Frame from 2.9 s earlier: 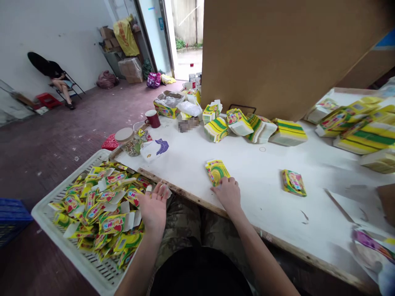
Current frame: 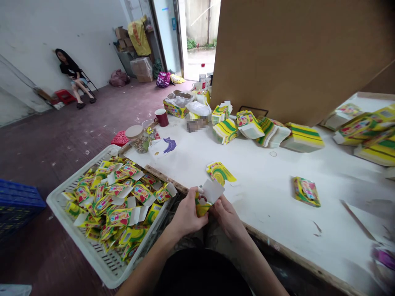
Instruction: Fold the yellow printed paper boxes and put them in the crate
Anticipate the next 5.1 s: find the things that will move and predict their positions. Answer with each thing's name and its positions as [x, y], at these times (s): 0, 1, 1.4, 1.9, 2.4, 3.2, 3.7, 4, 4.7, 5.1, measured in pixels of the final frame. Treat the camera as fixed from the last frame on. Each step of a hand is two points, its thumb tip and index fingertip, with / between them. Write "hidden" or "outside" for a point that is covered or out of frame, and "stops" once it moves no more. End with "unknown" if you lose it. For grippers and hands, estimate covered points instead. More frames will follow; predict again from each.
yellow printed paper box: [206, 199] [197, 196] [201, 199] [124, 176] stops
yellow printed paper box: [222, 174] [222, 174] [222, 174] [220, 175] [217, 176] [184, 189] [183, 188] [183, 190] [199, 194] [199, 194]
left hand: [206, 213]/[203, 192] [198, 206]/[189, 186] [205, 213]/[195, 189] [138, 187]/[153, 182] [184, 188]/[185, 187] [179, 182]/[194, 184] [186, 181]/[189, 180] [170, 188]/[184, 180] [202, 215]/[195, 188] [208, 205]/[199, 188]
right hand: [210, 199]/[205, 183] [210, 199]/[211, 182] [204, 198]/[201, 184] [218, 187]/[220, 187] [219, 189]/[225, 186] [198, 207]/[201, 208] [189, 210]/[195, 203] [192, 205]/[193, 199] [213, 197]/[207, 198] [212, 197]/[222, 177]

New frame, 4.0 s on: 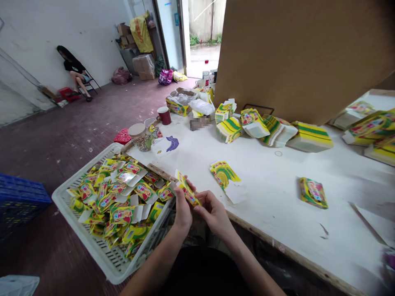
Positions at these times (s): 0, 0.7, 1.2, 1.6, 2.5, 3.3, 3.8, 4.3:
yellow printed paper box: [187, 191] [203, 195] [202, 194] [212, 197] [204, 200] hidden hidden hidden
yellow printed paper box: [226, 177] [226, 177] [226, 177] [226, 177] [226, 177] [225, 175] [205, 184] [202, 193]
left hand: [173, 187]/[187, 179] [205, 215]/[198, 188] [211, 205]/[202, 188] [213, 211]/[205, 187] [206, 210]/[201, 192] [152, 181]/[164, 179] [201, 192]/[201, 188] [188, 192]/[195, 183]
right hand: [195, 205]/[196, 200] [217, 198]/[211, 199] [216, 198]/[227, 177] [211, 196]/[204, 187] [209, 205]/[202, 193] [223, 187]/[227, 184] [211, 197]/[217, 196] [200, 207]/[207, 200]

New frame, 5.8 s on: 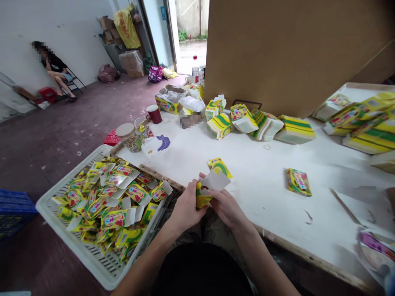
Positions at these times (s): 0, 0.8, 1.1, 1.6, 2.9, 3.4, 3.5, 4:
yellow printed paper box: [209, 189] [196, 196] [200, 199] [145, 176] hidden hidden hidden hidden
yellow printed paper box: [220, 169] [220, 169] [220, 169] [220, 172] [179, 189] [197, 184] [199, 183] [208, 191]
left hand: [206, 205]/[199, 182] [200, 204]/[193, 184] [199, 209]/[196, 182] [159, 181]/[136, 172] [168, 181]/[183, 183] [192, 184]/[182, 174] [195, 188]/[176, 168] [210, 204]/[197, 182]
right hand: [207, 189]/[202, 176] [202, 202]/[196, 181] [207, 208]/[197, 200] [217, 183]/[218, 179] [188, 208]/[194, 199] [209, 189]/[207, 189] [212, 187]/[207, 186] [210, 189]/[205, 177]

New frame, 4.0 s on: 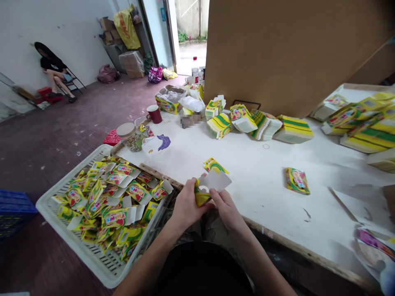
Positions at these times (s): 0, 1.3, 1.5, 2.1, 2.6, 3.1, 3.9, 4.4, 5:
yellow printed paper box: [208, 188] [200, 193] [202, 193] [201, 197] [202, 198] [205, 196] [202, 198] [200, 196] [199, 192]
left hand: [210, 201]/[197, 180] [200, 202]/[194, 179] [202, 203]/[196, 180] [203, 208]/[195, 182] [203, 208]/[198, 182] [207, 209]/[199, 186] [201, 207]/[196, 185] [200, 206]/[194, 183] [199, 202]/[192, 182]
right hand: [210, 187]/[205, 175] [205, 202]/[197, 182] [205, 200]/[196, 188] [206, 207]/[196, 196] [207, 207]/[199, 200] [208, 200]/[205, 195] [208, 206]/[204, 200] [208, 203]/[205, 200] [205, 201]/[199, 189]

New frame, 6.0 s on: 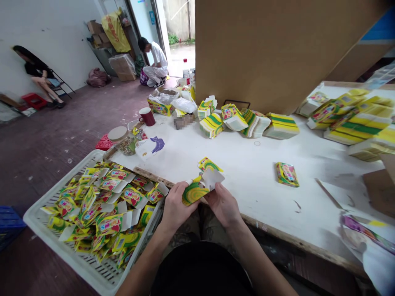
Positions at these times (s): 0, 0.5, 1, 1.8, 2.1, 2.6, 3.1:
left hand: [196, 197]/[191, 185] [193, 196]/[190, 185] [194, 198]/[189, 187] [195, 201]/[187, 180] [194, 199]/[189, 183] [198, 198]/[191, 182] [185, 188]/[175, 181]
right hand: [214, 182]/[204, 175] [211, 181]/[206, 183] [208, 183]/[202, 184] [201, 199]/[192, 192] [200, 201]/[194, 182] [202, 192]/[202, 175] [207, 186]/[209, 172]

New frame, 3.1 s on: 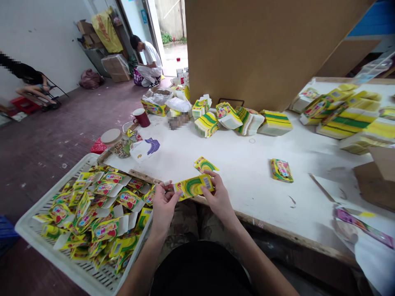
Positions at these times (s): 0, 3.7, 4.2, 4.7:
yellow printed paper box: [206, 166] hidden [189, 190] [195, 188]

